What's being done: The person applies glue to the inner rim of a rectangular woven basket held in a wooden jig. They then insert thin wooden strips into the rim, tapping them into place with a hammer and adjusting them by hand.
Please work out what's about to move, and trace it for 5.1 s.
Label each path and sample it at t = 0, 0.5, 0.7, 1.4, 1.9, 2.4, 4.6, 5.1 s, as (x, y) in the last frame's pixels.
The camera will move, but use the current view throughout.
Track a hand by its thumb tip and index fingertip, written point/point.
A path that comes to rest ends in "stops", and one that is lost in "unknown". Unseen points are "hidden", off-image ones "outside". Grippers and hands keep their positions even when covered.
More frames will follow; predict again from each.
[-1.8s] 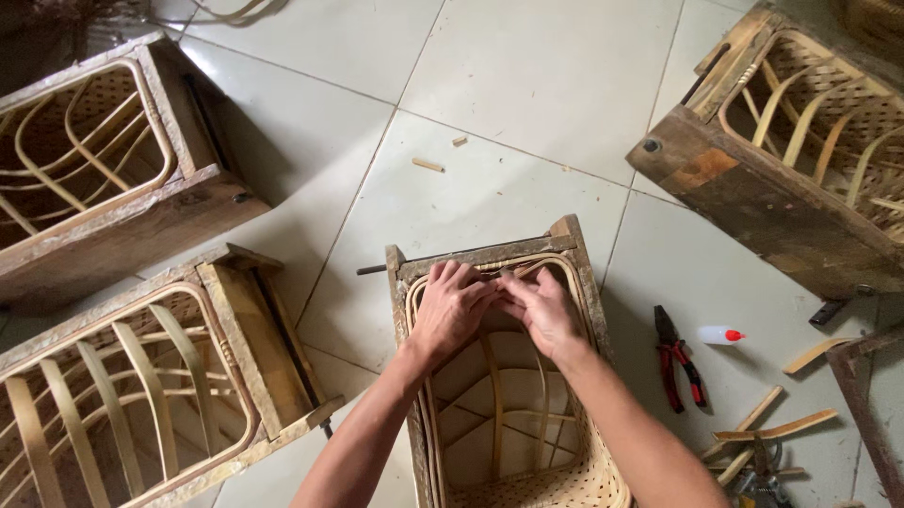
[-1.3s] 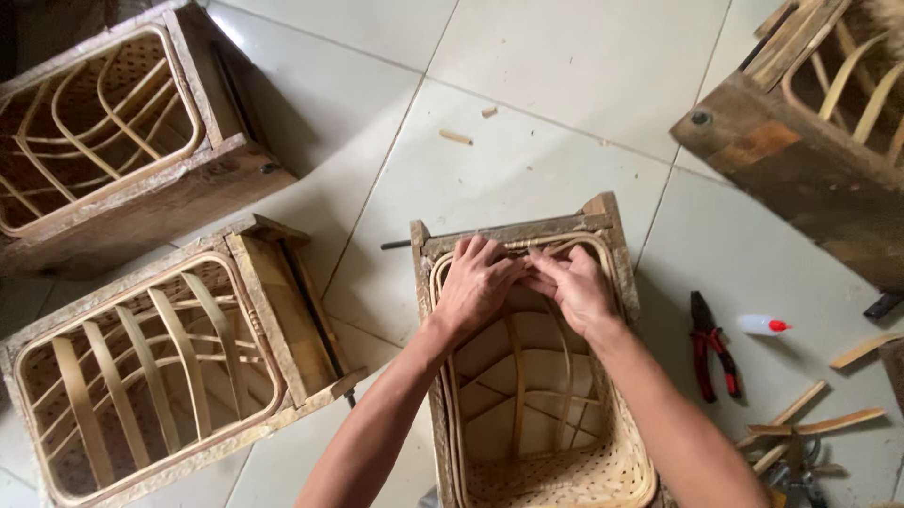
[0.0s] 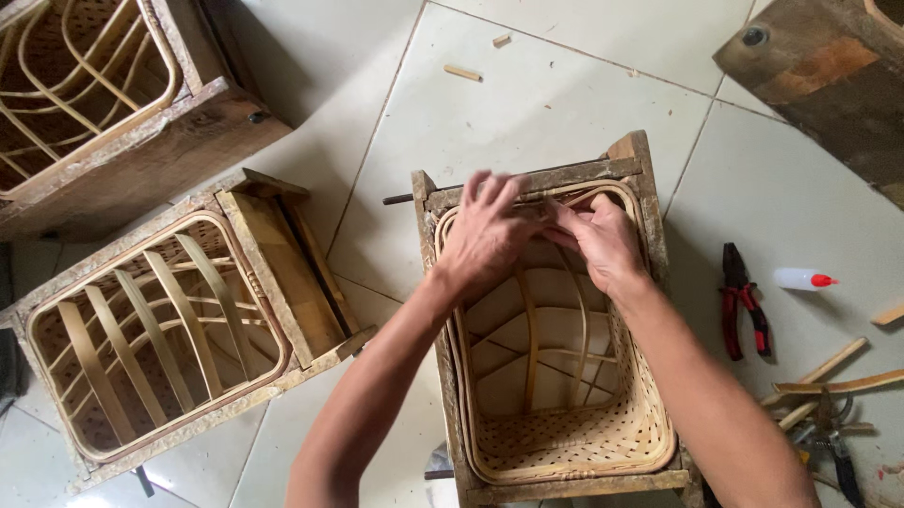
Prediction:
woven basket in wooden jig: (551, 336) (549, 333) (552, 331) (540, 341) (552, 335) (544, 318) (537, 316) (535, 297)
left hand: (531, 230)/(543, 219) (538, 228)/(532, 217) (539, 226)/(529, 221) (502, 240)/(502, 230) (517, 230)/(512, 224) (515, 229)/(526, 220) (505, 212)/(497, 207) (499, 210)/(501, 207)
right hand: (552, 205)/(561, 203) (556, 222)/(560, 213) (611, 237)/(652, 196) (533, 237)/(540, 213) (605, 170)/(582, 166) (580, 217)/(576, 212) (507, 479)/(508, 475) outside

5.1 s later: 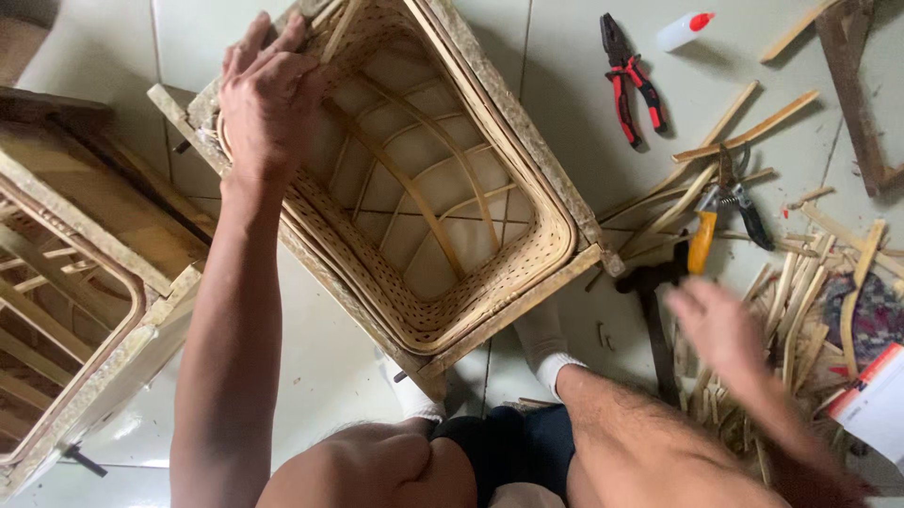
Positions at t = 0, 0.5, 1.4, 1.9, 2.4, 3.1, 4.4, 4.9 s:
woven basket in wooden jig: (403, 162) (392, 165) (391, 175) hidden hidden (381, 168) (408, 176) (403, 171)
hammer: (654, 310) (666, 312) (490, 243) (382, 319) (540, 274) (639, 273) (625, 314) (625, 314)
right hand: (675, 302)/(686, 291) (670, 335)/(681, 326) (582, 261)/(577, 221) (451, 326)/(442, 291) (566, 318)/(557, 272) (636, 300)/(632, 294) (430, 366)/(428, 351) (430, 363)/(431, 354)

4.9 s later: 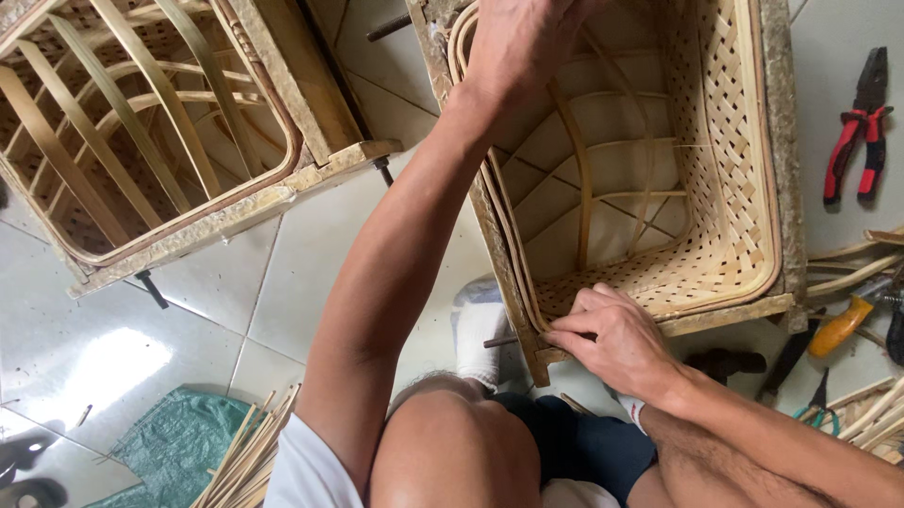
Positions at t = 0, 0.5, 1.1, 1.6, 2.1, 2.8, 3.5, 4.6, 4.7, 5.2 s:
woven basket in wooden jig: (619, 141) (616, 146) (623, 151) (612, 161) (634, 165) (623, 176) (623, 161) (592, 165) (597, 163) (615, 153)
long thin bamboo strip: (855, 248) (855, 248) (855, 248) (855, 248) (855, 248) (855, 248) (855, 248) (855, 248) (855, 248) (821, 212)
right hand: (554, 341)/(555, 332) (541, 324)/(555, 318) (537, 313)/(540, 301) (486, 163)/(475, 117) (491, 159)/(479, 152) (775, 79)/(703, 70) (737, 99)/(692, 85) (797, 284)/(788, 263) (783, 276)/(778, 254) outside

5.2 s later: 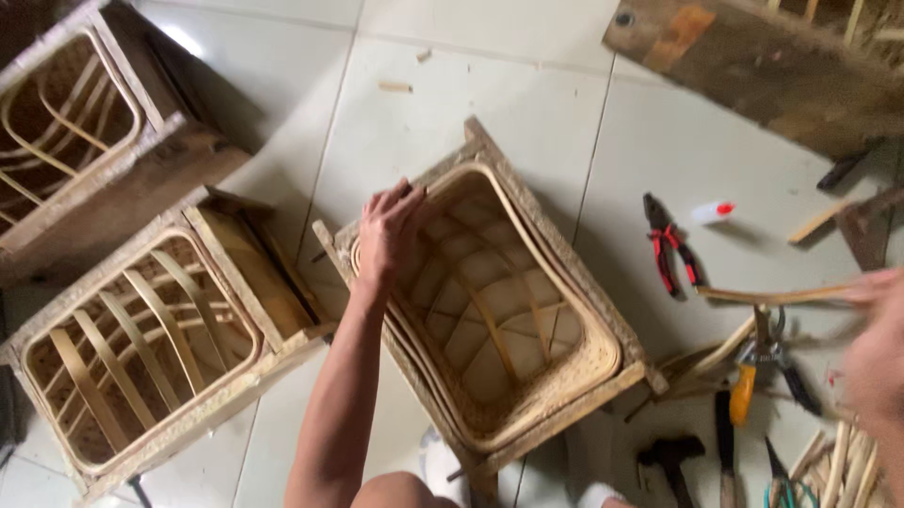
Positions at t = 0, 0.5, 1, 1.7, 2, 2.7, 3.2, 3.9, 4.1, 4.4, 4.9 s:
woven basket in wooden jig: (487, 303) (478, 285) (479, 284) (478, 284) (480, 290) (504, 291) (516, 305) (541, 308) (544, 313) (553, 305) (560, 325)
hammer: (674, 468) (674, 468) (674, 468) (674, 468) (674, 468) (674, 468) (674, 468) (692, 487) (683, 486) (731, 495) (628, 436)
long thin bamboo strip: (680, 302) (576, 285) (583, 294) (558, 291) (557, 295) (557, 249) stops
left hand: (419, 209)/(421, 188) (420, 199)/(423, 180) (422, 200)/(426, 184) (412, 208)/(433, 172) (406, 211)/(440, 178) (391, 232)/(376, 183) (395, 250)/(373, 252) (426, 289)/(387, 290) (425, 286)/(393, 290) (428, 285)/(395, 292) (428, 326)/(400, 329)
right hand: (786, 323)/(785, 303) (511, 159)/(503, 134) (512, 182)/(505, 160) (459, 208)/(454, 190) (458, 212)/(454, 195) (628, 358)/(647, 308) (683, 347)/(685, 306) (664, 487)/(679, 484) (675, 473)/(689, 471) (734, 466)/(743, 467) (745, 341)/(727, 340)

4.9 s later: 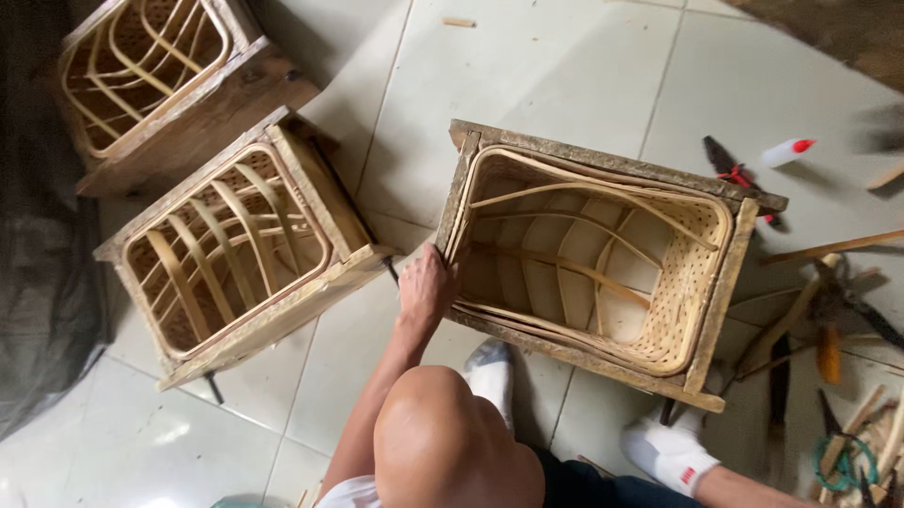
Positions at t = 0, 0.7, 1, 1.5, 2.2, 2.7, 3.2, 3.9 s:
woven basket in wooden jig: (590, 261) (592, 246) (582, 243) (553, 229) (543, 244) (576, 241) (577, 240) (556, 258)
hammer: (652, 369) (502, 270) (503, 244) (440, 219) (484, 149) (436, 317) (427, 286) (756, 255)
left hand: (460, 258)/(433, 261) (451, 260)/(426, 250) (455, 254)/(421, 229) (447, 244)/(418, 221) (451, 226)/(428, 216) (469, 224)/(441, 210) (470, 228)/(446, 222) (530, 371)/(532, 309)
right hand: (784, 243)/(765, 254) (513, 242)/(481, 261) (492, 248)/(486, 266) (439, 230)/(442, 212) (473, 147)/(478, 153) (448, 327)/(440, 290) (436, 307)/(428, 271) (765, 299)/(765, 271)

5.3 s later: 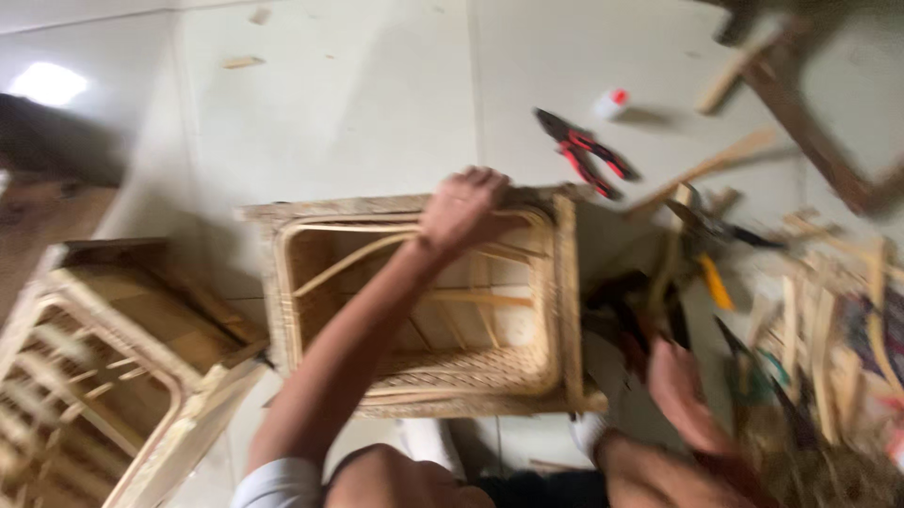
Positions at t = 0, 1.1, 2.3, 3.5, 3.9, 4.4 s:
woven basket in wooden jig: (421, 303) (447, 290) (410, 288) (402, 258) (382, 262) (379, 261)
hammer: (636, 313) (608, 382) stops
red-handled pliers: (579, 147) (676, 146) (459, 232) (409, 334) (306, 385) (323, 384)
left hand: (525, 226)/(503, 182) (522, 193)/(498, 186) (466, 160)/(467, 124) (253, 426)/(230, 414) (284, 411)/(250, 415) (281, 411)/(241, 414)
right hand: (653, 348)/(648, 333) (674, 183)/(659, 202) (464, 253)/(451, 243) (466, 361)/(441, 330) (357, 394)/(348, 372) (373, 383)/(368, 362)

